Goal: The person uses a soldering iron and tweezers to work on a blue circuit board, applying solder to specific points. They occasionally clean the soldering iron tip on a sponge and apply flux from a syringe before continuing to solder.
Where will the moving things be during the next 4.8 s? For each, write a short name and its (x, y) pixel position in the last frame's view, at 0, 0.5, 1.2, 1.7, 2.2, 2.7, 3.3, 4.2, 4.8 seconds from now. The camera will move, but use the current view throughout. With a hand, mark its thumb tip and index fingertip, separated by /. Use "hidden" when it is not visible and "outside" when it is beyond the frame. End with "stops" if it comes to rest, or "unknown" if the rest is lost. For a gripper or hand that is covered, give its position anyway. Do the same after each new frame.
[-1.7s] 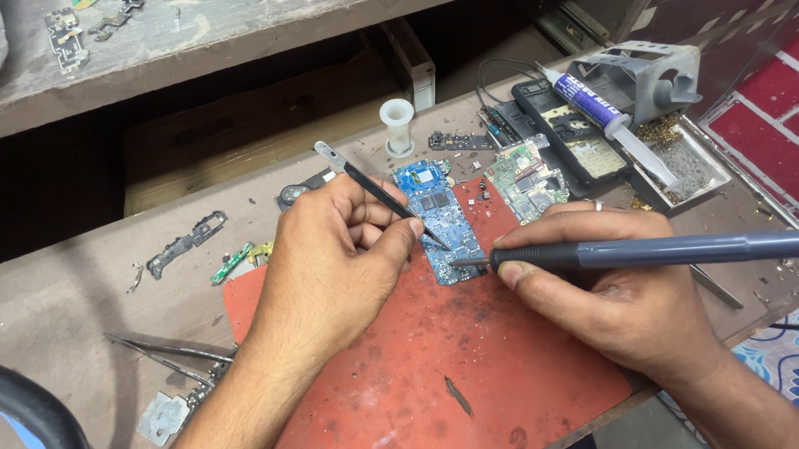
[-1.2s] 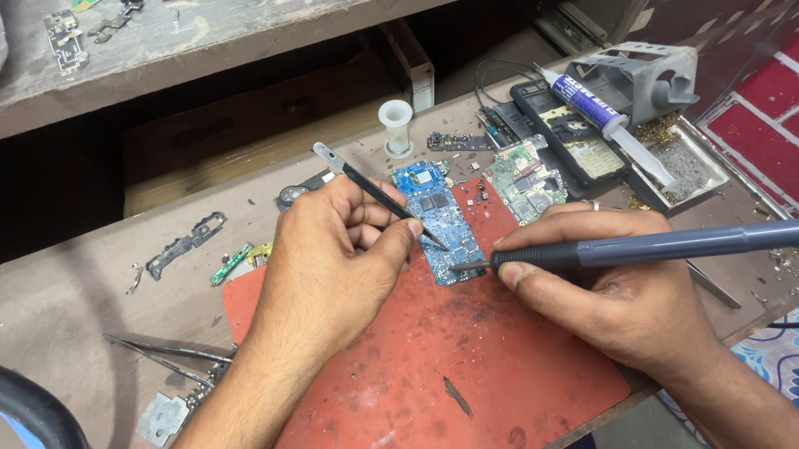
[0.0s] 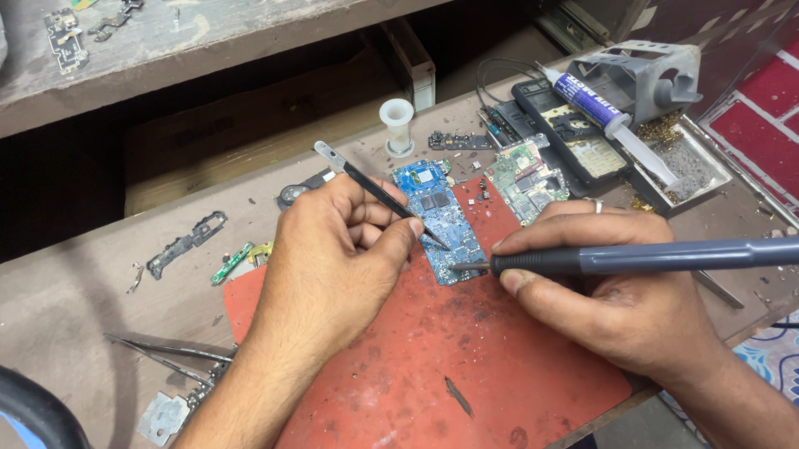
blue-grey soldering iron: (625, 258) (627, 261) (628, 256) (626, 259) (625, 257) (626, 255) (636, 244) (641, 245) (633, 246)
right hand: (515, 284)/(500, 256) (519, 285)/(502, 256) (518, 280)/(504, 255) (516, 283)/(502, 258) (514, 280)/(500, 258) (514, 280)/(502, 255) (529, 266)/(517, 246) (538, 272)/(529, 258) (529, 275)/(524, 260)

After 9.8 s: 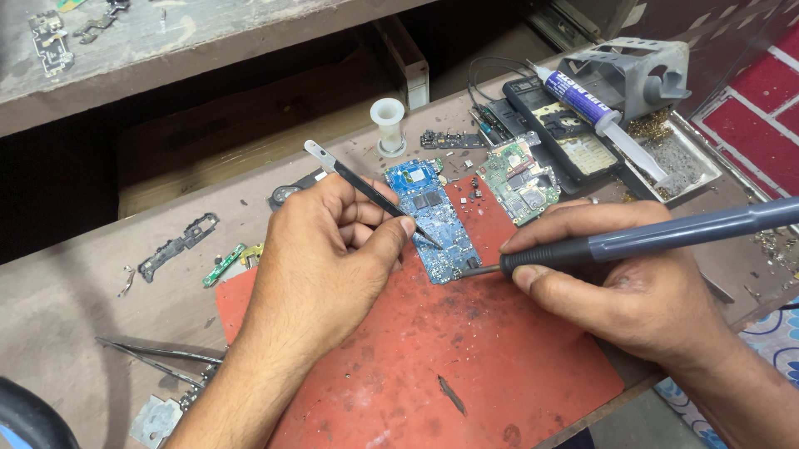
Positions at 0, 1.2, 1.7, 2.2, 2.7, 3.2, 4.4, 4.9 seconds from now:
right hand: (527, 280)/(511, 255) (533, 274)/(520, 252) (526, 266)/(516, 244) (531, 272)/(519, 247) (521, 265)/(511, 243) (522, 265)/(512, 246) (530, 262)/(518, 246) (532, 264)/(523, 247)

